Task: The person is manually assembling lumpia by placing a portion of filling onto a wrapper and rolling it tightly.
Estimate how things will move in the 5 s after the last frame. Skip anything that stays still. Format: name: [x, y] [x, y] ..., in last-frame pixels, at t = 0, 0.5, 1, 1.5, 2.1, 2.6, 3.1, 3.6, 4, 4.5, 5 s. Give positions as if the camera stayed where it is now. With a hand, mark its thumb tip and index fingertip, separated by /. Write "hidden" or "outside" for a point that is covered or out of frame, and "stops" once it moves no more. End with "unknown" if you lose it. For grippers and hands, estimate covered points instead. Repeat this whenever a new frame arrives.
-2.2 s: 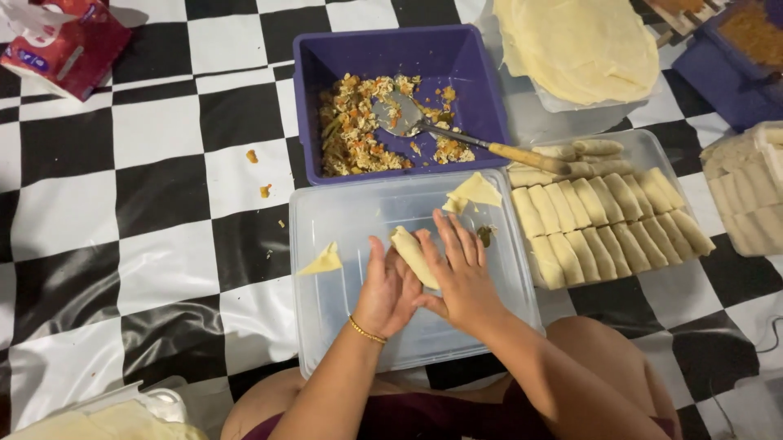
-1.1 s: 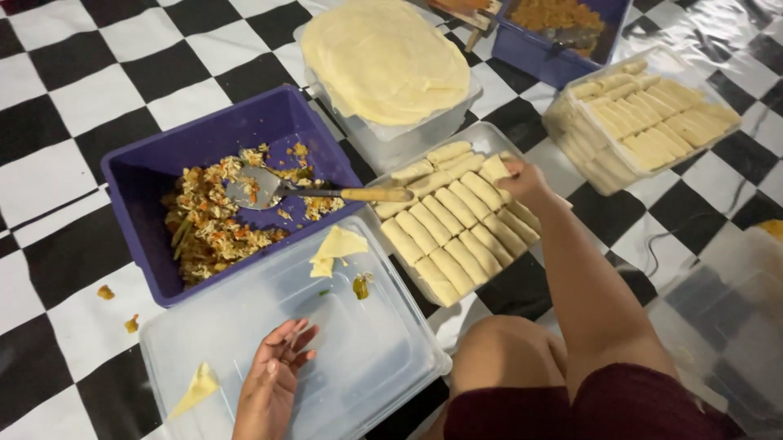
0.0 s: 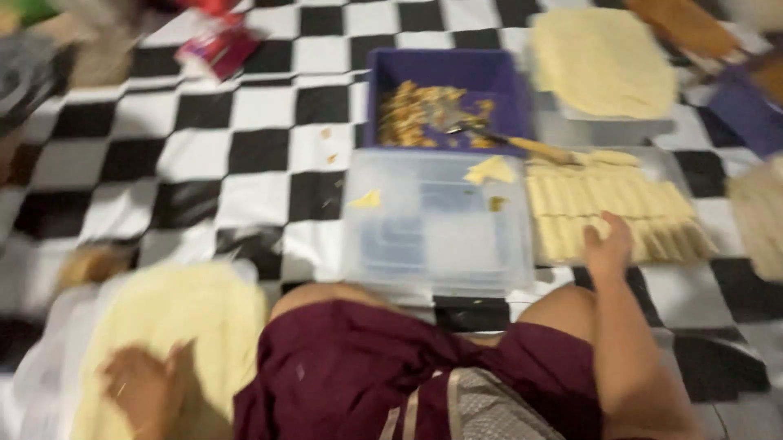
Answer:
lumpia wrapper: hidden hidden [201, 322] [205, 315] [183, 329] [172, 337] [181, 340] [185, 332] [180, 330] [186, 330] [188, 333]
left hand: [181, 348]/[145, 352] [191, 309]/[141, 310] [191, 301]/[186, 306] [199, 321]/[196, 312] [214, 333]/[159, 339] [133, 371]/[122, 377] [229, 320]/[186, 323] [165, 340]/[163, 340] [161, 341]/[146, 350] [199, 347]/[149, 366] unknown
right hand: [590, 231]/[605, 216] [608, 217]/[619, 201] [579, 235]/[586, 225] [578, 241]/[584, 231] [569, 231]/[573, 223] [568, 228]/[571, 222] [571, 232]/[572, 227] [574, 236]/[576, 232] [573, 241]/[576, 235] stops

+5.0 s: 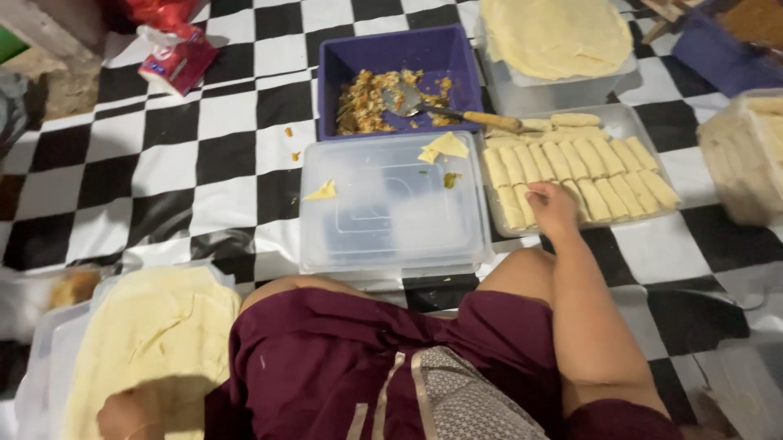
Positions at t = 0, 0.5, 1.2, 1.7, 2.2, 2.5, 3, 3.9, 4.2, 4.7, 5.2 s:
lumpia wrapper: [169, 342] [169, 345] [214, 307] [390, 322] [393, 256] [391, 249] [389, 192] [384, 177] stops
metal spatula with wooden handle: [449, 112] [449, 112] [449, 112] [449, 112] [449, 112] [449, 112] [449, 112] [444, 73] [435, 91] [476, 103] [510, 168]
portion of vegetable filling: hidden hidden hidden hidden hidden hidden hidden hidden hidden [385, 78] [404, 174]
right hand: [528, 196]/[530, 190] [532, 190]/[533, 184] [528, 185]/[529, 175] [416, 299]/[381, 274] [428, 245]/[420, 251] [428, 214]/[425, 215] [427, 228]/[427, 225] [479, 88]/[485, 83] [470, 106]/[472, 97] [549, 131]/[549, 114] [612, 187]/[598, 166]

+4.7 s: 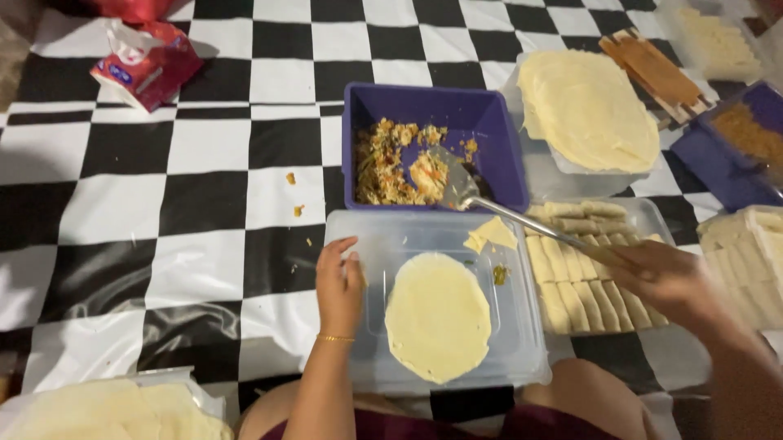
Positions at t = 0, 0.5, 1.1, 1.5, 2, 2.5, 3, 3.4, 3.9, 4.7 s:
lumpia wrapper: [438, 318] [438, 318] [438, 318] [438, 318] [438, 318] [438, 318] [438, 318] [438, 318] [428, 309] [428, 296]
metal spatula with wooden handle: [532, 225] [581, 317] [499, 187] [491, 190] stops
portion of vegetable filling: [428, 176] [450, 299] [433, 314] [435, 322] [439, 325] [431, 324] [431, 325] [432, 331] [433, 331] hidden
left hand: [357, 260]/[358, 244] [429, 325]/[434, 320] [396, 294]/[398, 287] [419, 316]/[417, 306] [424, 329]/[424, 316] [401, 336]/[397, 329] [412, 380]/[415, 368] [416, 369]/[419, 353] [413, 359]/[409, 353] [408, 323]/[405, 320]
right hand: [615, 274]/[612, 253] [705, 367]/[685, 336] [556, 210]/[560, 199] [434, 341]/[433, 301] [457, 341]/[455, 323] [464, 329]/[458, 323] [466, 323]/[465, 320] [462, 333]/[456, 329] [463, 312]/[461, 308] [426, 344]/[419, 330]

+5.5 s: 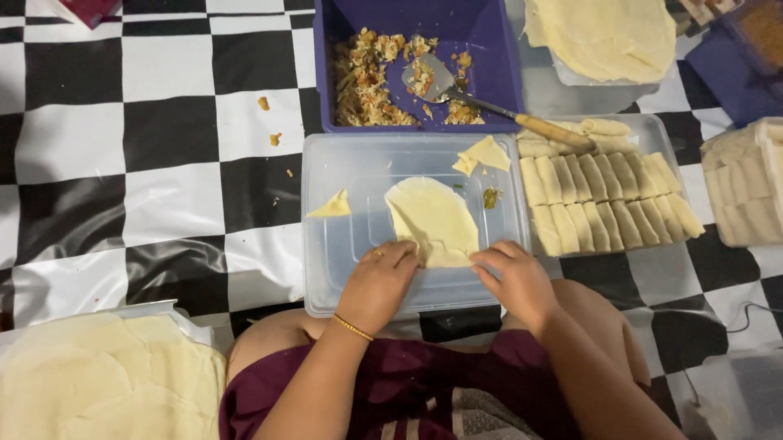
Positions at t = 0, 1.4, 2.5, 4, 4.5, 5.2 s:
lumpia wrapper: [432, 225] [424, 222] [421, 210] [440, 212] [441, 193] [700, 166]
left hand: [414, 269]/[416, 260] [430, 283]/[431, 251] [404, 240]/[404, 226] [407, 193]/[442, 199] [382, 208]/[434, 181] [454, 237]/[452, 207]
right hand: [478, 271]/[474, 260] [441, 216]/[436, 212] [442, 236]/[436, 227] [439, 201]/[440, 174] [442, 218]/[445, 179] [688, 183]/[701, 167]

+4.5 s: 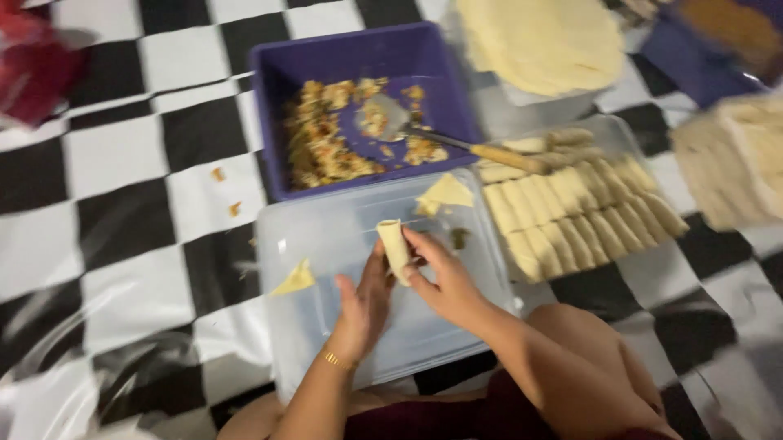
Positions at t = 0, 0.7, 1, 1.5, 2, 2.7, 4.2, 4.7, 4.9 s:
lumpia wrapper: [395, 251] [666, 161] [653, 160] hidden hidden hidden [627, 180] stops
lumpia wrapper: hidden hidden hidden hidden outside outside outside [444, 428] [414, 311]
left hand: [334, 280]/[390, 235] [424, 285]/[416, 255] [427, 286]/[418, 260] [423, 322]/[423, 300] outside outside outside [399, 415]/[398, 415] [379, 352]/[374, 345]
right hand: [406, 271]/[402, 230] [657, 181]/[666, 163] [642, 181]/[647, 171] [626, 201]/[637, 181] [554, 221]/[562, 208] [550, 217]/[551, 205] outside [487, 400]/[480, 394] [461, 330]/[457, 326]

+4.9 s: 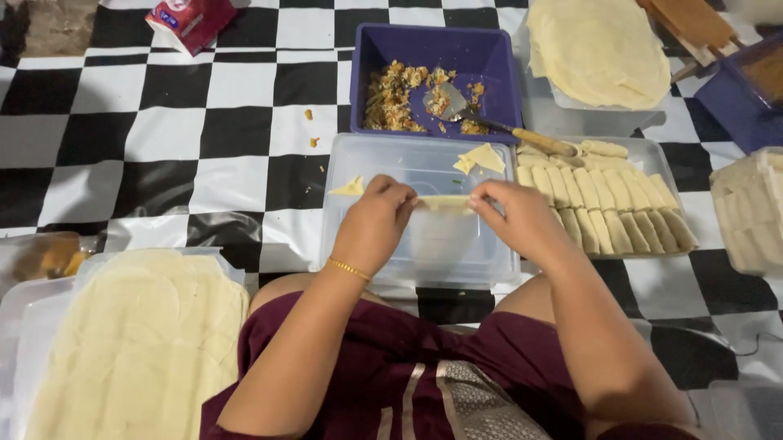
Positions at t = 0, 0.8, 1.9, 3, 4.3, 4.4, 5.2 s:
metal spatula with wooden handle: [495, 125] [505, 120] [541, 157] [506, 114] [482, 104] stops
portion of vegetable filling: hidden hidden [434, 115] [423, 197] [423, 197] [423, 197] [427, 208]
left hand: [414, 207]/[411, 205] [396, 161]/[387, 144] [390, 162]/[394, 148] [402, 193]/[401, 183] [407, 207]/[402, 200] [406, 206]/[403, 199] [409, 217]/[410, 210]
right hand: [478, 207]/[476, 206] [533, 134]/[539, 118] [626, 175]/[621, 163] [550, 125]/[556, 119] [432, 161]/[422, 159] [431, 171]/[422, 170] [449, 208]/[435, 206]

